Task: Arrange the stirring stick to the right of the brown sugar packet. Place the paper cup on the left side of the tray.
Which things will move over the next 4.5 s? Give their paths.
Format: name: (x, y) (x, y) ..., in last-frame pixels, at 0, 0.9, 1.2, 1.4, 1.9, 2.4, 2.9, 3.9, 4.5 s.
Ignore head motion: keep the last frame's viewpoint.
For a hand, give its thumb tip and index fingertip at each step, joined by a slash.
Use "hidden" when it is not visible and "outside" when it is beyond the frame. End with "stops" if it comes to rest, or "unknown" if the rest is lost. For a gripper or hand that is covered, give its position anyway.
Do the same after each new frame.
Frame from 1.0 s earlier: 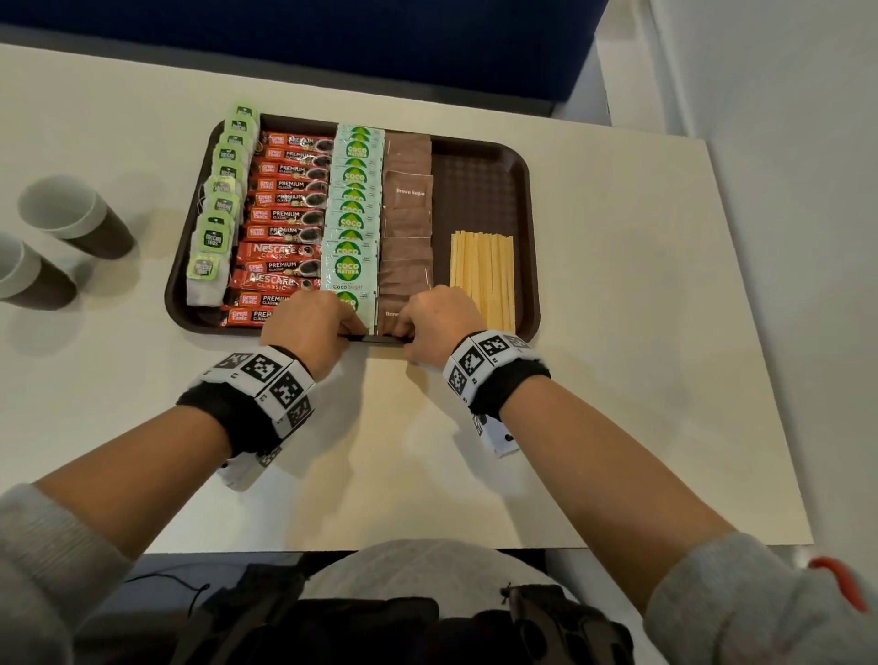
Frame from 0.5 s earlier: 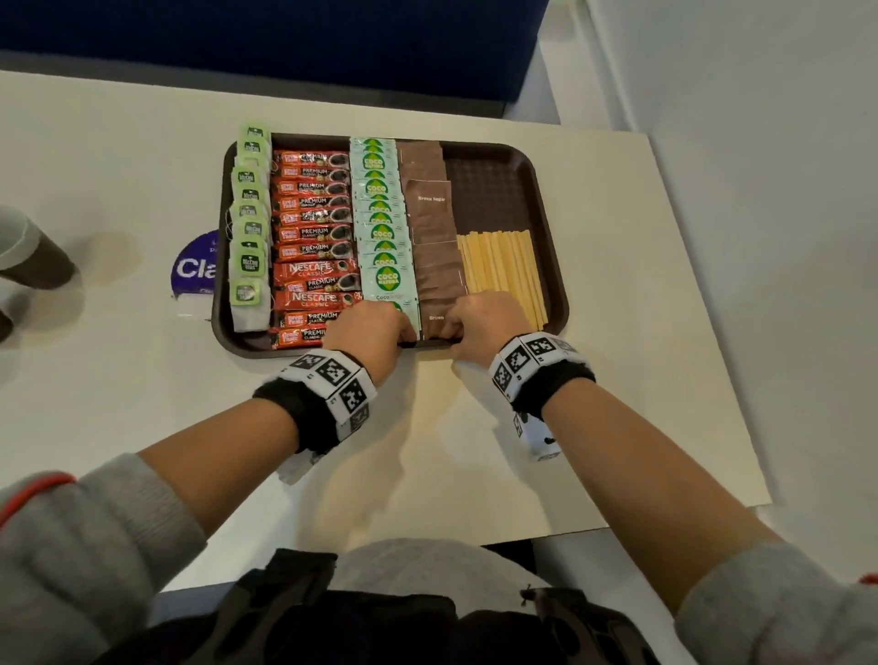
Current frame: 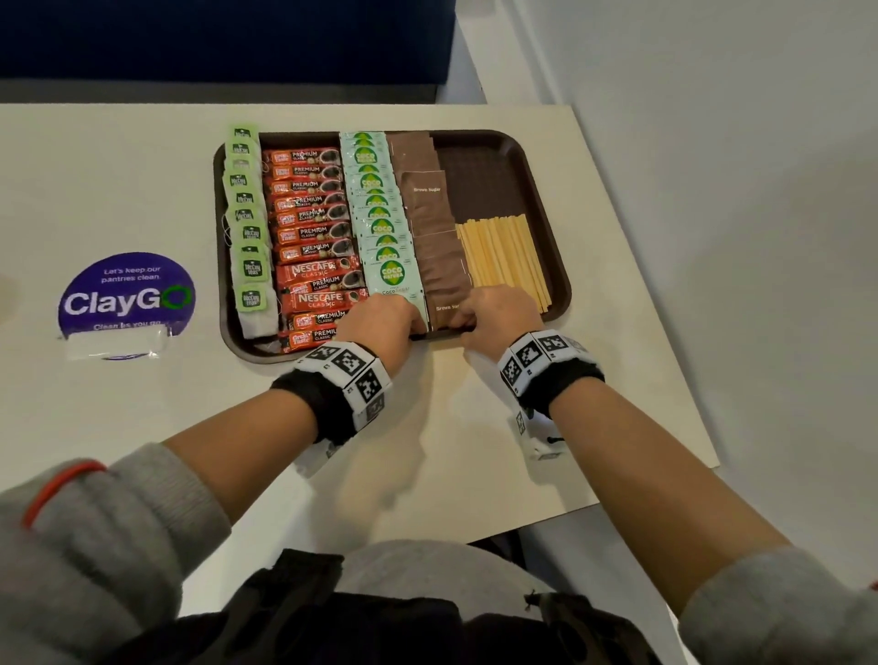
brown tray with sachets and stirring sticks: (387, 239) (459, 214) (464, 206) (469, 200) (474, 197) (470, 198) (473, 197) (456, 189) (456, 189)
left hand: (403, 331)/(428, 326) (450, 305)/(465, 298) (449, 298)/(460, 289) (453, 290)/(465, 282) (453, 287)/(464, 276) (448, 287)/(460, 279) (451, 292)/(451, 277) outside outside
right hand: (464, 328)/(452, 322) (528, 304)/(523, 292) (533, 292)/(528, 281) (536, 285)/(532, 273) (540, 280)/(535, 269) (537, 281)/(532, 271) (521, 283)/(526, 265) outside outside

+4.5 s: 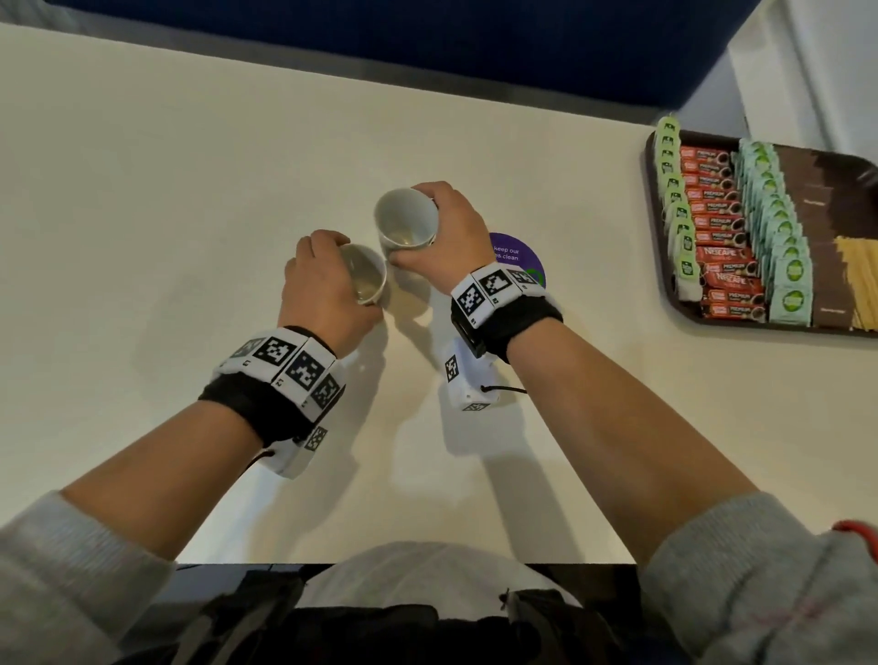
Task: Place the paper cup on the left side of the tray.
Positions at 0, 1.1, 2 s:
brown paper cup with white inside: (407, 222) (666, 247) (666, 246)
brown paper cup with white inside: (361, 274) (644, 182) (654, 184)
left hand: (383, 303)/(343, 243) (652, 211)/(639, 150) (666, 208)/(641, 150)
right hand: (393, 252)/(418, 196) (640, 271)/(670, 232) (643, 270)/(669, 234)

